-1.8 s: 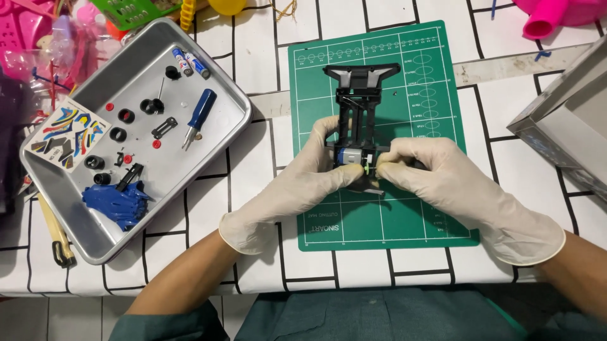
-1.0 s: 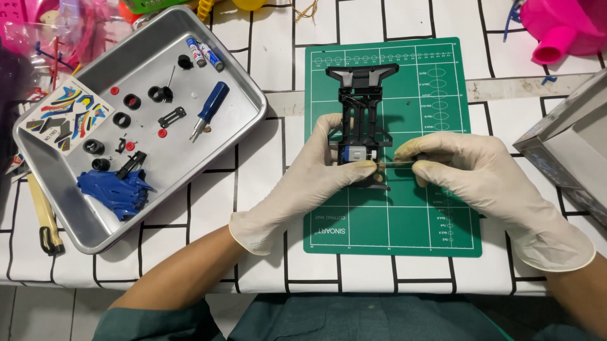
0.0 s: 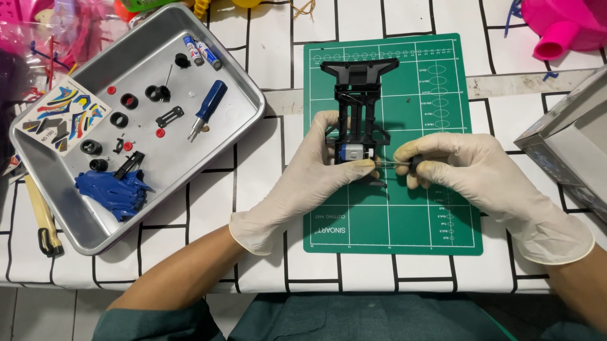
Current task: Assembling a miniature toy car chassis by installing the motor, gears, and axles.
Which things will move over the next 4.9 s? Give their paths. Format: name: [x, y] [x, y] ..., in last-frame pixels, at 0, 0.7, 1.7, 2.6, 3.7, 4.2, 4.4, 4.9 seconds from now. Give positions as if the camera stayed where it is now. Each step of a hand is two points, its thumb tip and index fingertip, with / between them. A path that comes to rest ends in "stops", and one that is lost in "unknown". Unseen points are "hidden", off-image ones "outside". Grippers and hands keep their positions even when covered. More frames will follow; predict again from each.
black wheel on metal axle: [415, 164] [410, 153] [409, 156] [400, 158] [389, 163] [392, 153] stops
left hand: [374, 167]/[355, 127] [371, 161]/[354, 122] [366, 163]/[352, 125] [366, 163]/[354, 127] [366, 165]/[356, 129] [360, 148]/[356, 120] [347, 136]/[355, 122] [357, 143]/[358, 125]
right hand: [418, 169]/[399, 158] [411, 163]/[396, 142] [408, 170]/[400, 144] [400, 172]/[397, 145] [389, 178]/[391, 151] [391, 165]/[389, 142] stops

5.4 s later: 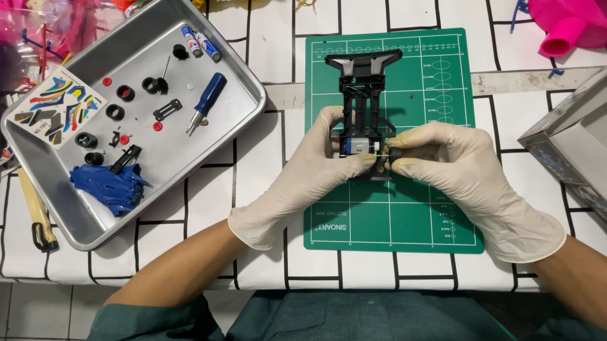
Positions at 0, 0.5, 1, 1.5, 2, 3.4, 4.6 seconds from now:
black toy car chassis with motor: [362, 116] [363, 118] [363, 119] [364, 120] [364, 119] [363, 119] [366, 131]
black wheel on metal axle: [395, 154] [394, 158] [394, 158] [392, 160] [391, 160] [390, 158] [390, 166]
right hand: [395, 168]/[394, 143] [396, 173]/[395, 145] [396, 173]/[395, 146] [393, 174]/[395, 147] [391, 176]/[393, 147] [391, 170]/[390, 144] [380, 98]/[380, 88]

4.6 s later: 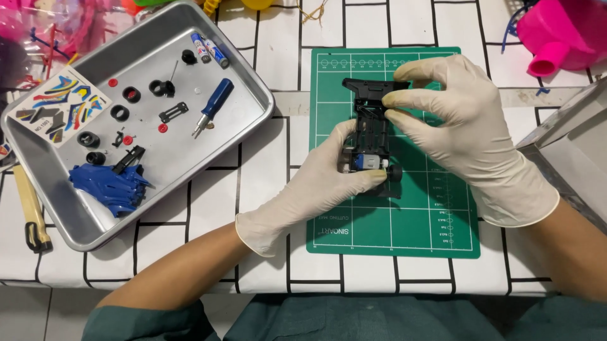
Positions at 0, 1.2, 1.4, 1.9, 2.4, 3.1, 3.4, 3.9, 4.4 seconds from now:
left hand: [383, 174]/[371, 126] [382, 177]/[371, 128] [382, 177]/[370, 128] [381, 177]/[371, 128] [382, 179]/[373, 129] [380, 176]/[349, 102] [378, 178]/[351, 94] [372, 165]/[357, 100] [365, 158]/[359, 112]
right hand: [386, 107]/[387, 98] [382, 110]/[382, 100] [377, 118]/[380, 102] [379, 113]/[382, 106] [379, 118]/[381, 106] [376, 113]/[378, 109] [380, 116]/[379, 104] [389, 118]/[385, 104] [381, 120]/[378, 110]

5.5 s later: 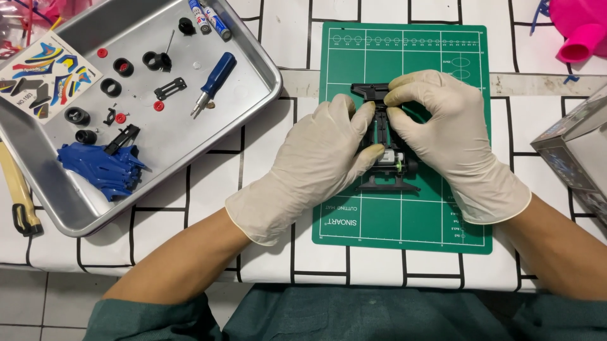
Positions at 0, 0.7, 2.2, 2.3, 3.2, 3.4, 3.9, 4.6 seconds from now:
black wheel hub: [164, 62] [164, 62] [164, 62] [164, 62] [164, 62] [164, 62] [166, 42] hidden
left hand: [381, 149]/[367, 108] [380, 148]/[367, 104] [300, 60]/[300, 67] [305, 63]/[293, 80] [86, 76]/[93, 59] [142, 89]/[158, 44] [173, 55]/[168, 16] [341, 177]/[342, 162]
right hand: [392, 105]/[388, 101] [392, 106]/[386, 97] [484, 65]/[471, 53] [481, 65]/[467, 54] [463, 80]/[458, 57] [458, 84]/[451, 62] [453, 92]/[446, 76] [421, 185]/[408, 154]

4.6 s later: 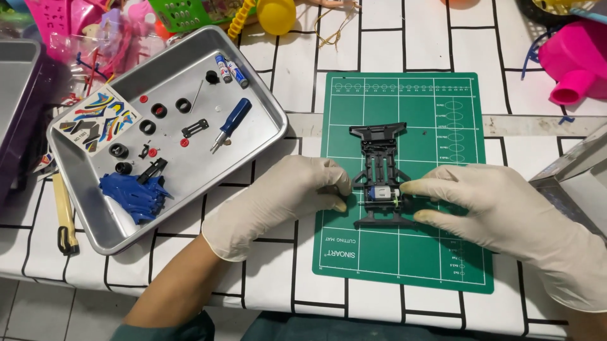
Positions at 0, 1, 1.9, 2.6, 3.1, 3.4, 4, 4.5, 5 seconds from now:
left hand: [342, 210]/[343, 197] [346, 212]/[356, 197] [349, 212]/[355, 195] [358, 192]/[356, 203] [356, 192]/[353, 204] [355, 189]/[356, 205] [349, 194]/[352, 205] [351, 212]/[360, 199] [354, 213]/[361, 196]

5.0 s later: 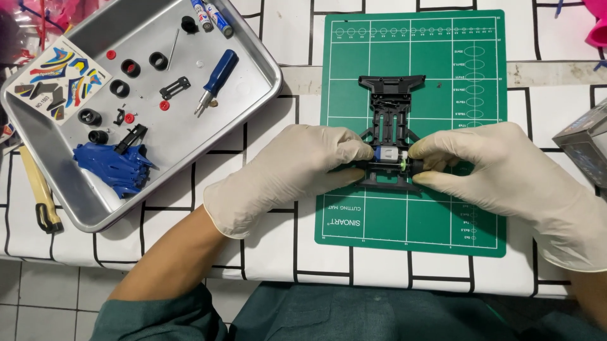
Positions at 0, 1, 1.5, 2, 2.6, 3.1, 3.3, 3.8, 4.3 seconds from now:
left hand: [360, 177]/[368, 159] [356, 174]/[360, 161] [356, 173]/[360, 159] [356, 175]/[352, 165] [356, 175]/[363, 162] [357, 179]/[364, 163] [357, 178]/[365, 162] [299, 79]/[290, 94] [146, 80]/[161, 50]

